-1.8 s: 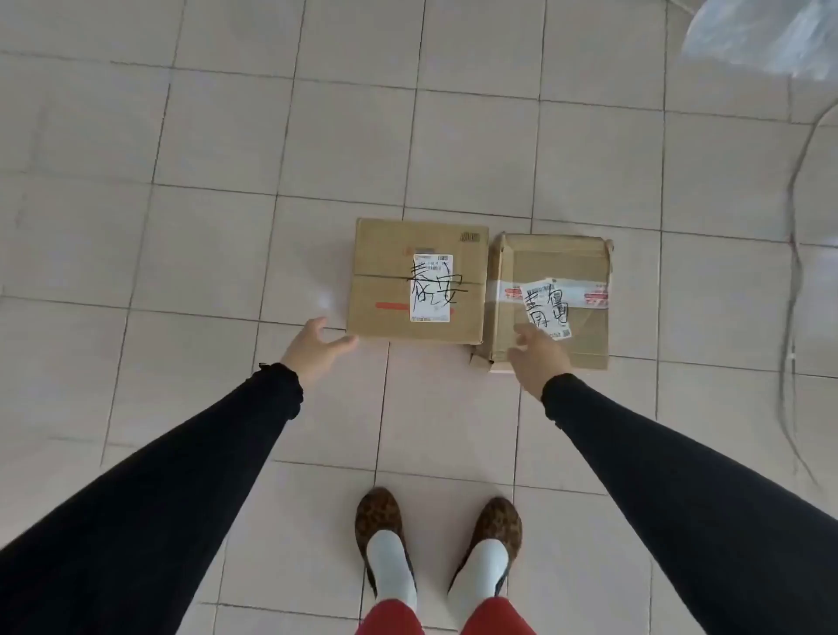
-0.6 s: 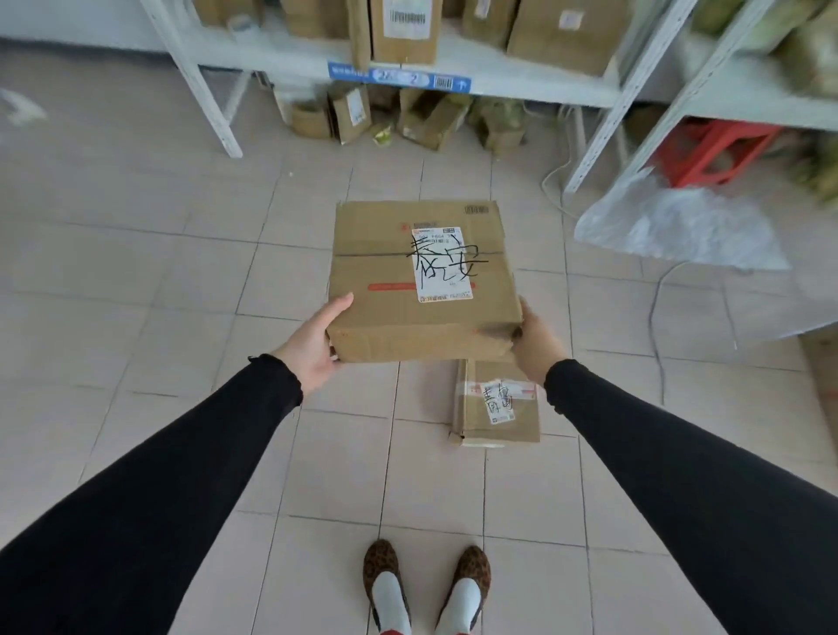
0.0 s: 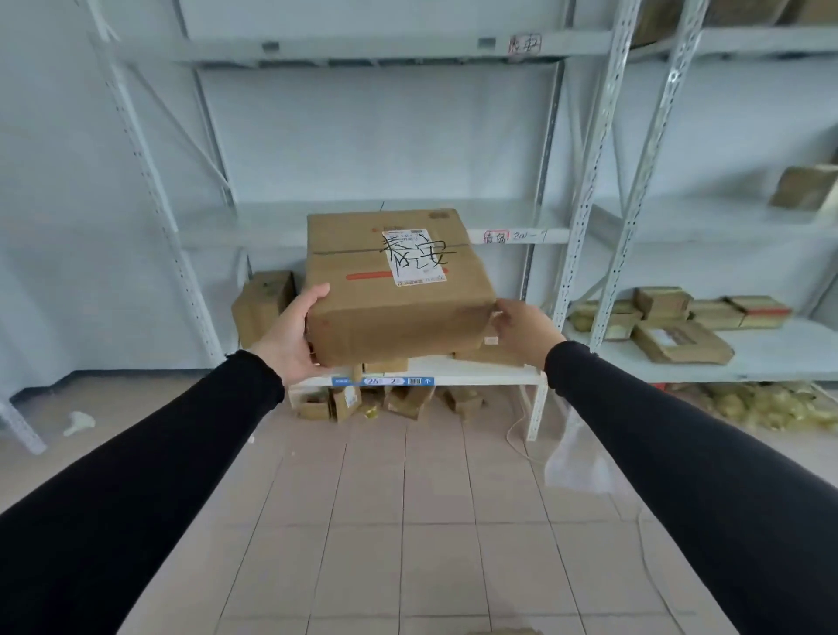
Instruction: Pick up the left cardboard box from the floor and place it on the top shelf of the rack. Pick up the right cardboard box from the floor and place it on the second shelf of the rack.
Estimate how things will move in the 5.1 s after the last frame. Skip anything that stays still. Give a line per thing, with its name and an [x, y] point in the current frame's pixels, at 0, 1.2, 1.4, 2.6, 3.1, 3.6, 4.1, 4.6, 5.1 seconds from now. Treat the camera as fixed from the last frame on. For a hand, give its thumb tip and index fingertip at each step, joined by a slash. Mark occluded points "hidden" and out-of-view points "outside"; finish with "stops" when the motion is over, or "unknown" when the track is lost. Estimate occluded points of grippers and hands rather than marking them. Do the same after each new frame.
cardboard box with red stripe and white label: [397, 284] [442, 56] [471, 14] outside [498, 3] [495, 9] [493, 8] [493, 8] hidden
left hand: [334, 287]/[341, 301] [393, 47]/[400, 62] [422, 8]/[430, 23] outside/[465, 1] [467, 12]/outside [463, 22]/outside [455, 14]/outside [418, 137]/[420, 121] [403, 276]/[402, 262]
right hand: [503, 318]/[489, 320] [515, 99]/[513, 95] [538, 65]/[538, 59] [544, 19]/[546, 36] [533, 19]/[543, 21] [526, 30]/[537, 30] [533, 9]/[538, 2] [471, 145]/[476, 130] [461, 282]/[466, 267]

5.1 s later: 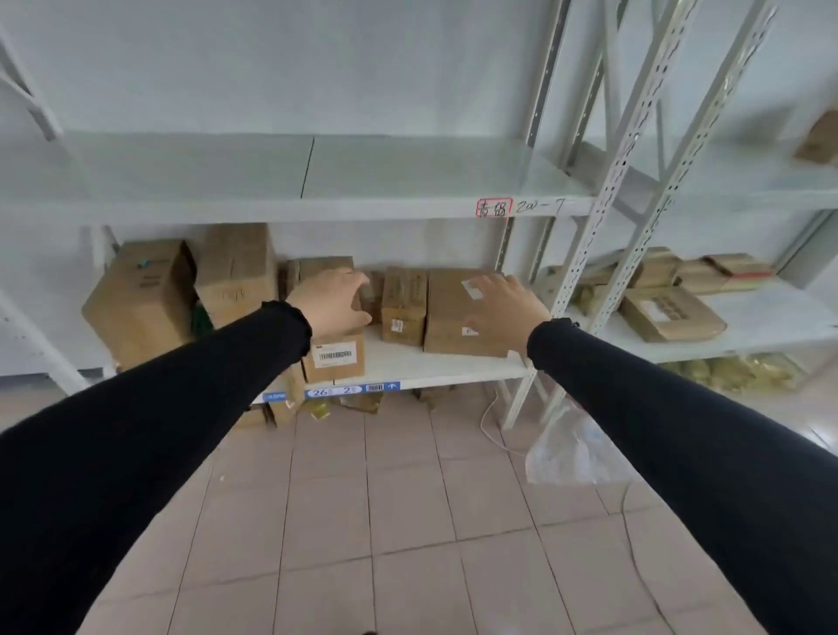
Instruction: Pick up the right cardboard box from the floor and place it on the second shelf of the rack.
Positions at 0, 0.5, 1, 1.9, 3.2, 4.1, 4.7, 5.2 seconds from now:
flat cardboard box with red-and-white tape: hidden outside outside outside [500, 590] [537, 213] [441, 139] [465, 143]
left hand: [371, 313]/[364, 279] [380, 634]/[367, 575] outside outside outside [538, 248]/[468, 259] [413, 146]/[398, 168] [450, 136]/[420, 153]
right hand: [472, 318]/[475, 284] outside/[524, 587] outside outside outside [686, 268]/[664, 257] [535, 190]/[523, 184] [536, 167]/[528, 171]

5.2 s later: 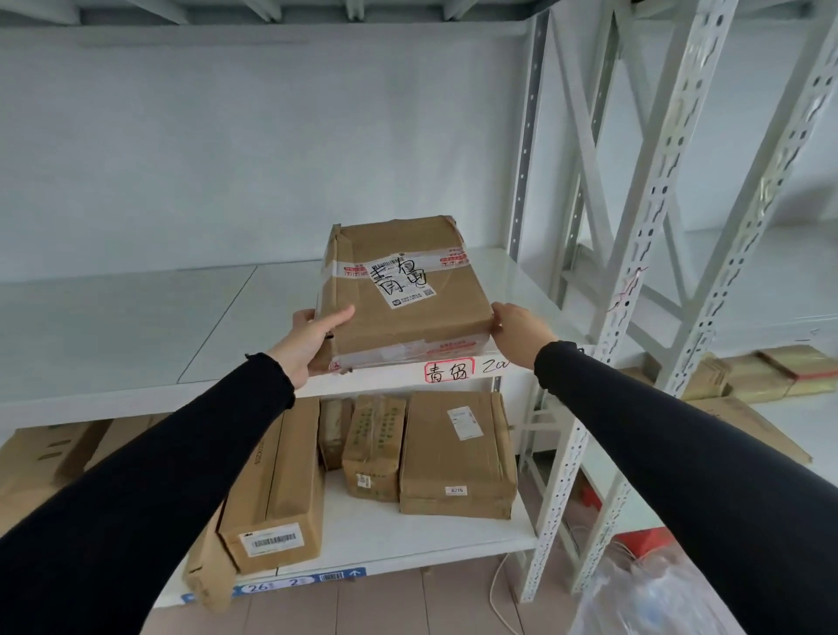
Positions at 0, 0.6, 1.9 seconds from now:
left hand: [360, 305]/[336, 316] [351, 299]/[331, 305] [357, 317]/[353, 301]
right hand: [500, 322]/[491, 324] [495, 307]/[488, 304] [459, 308]/[468, 294]

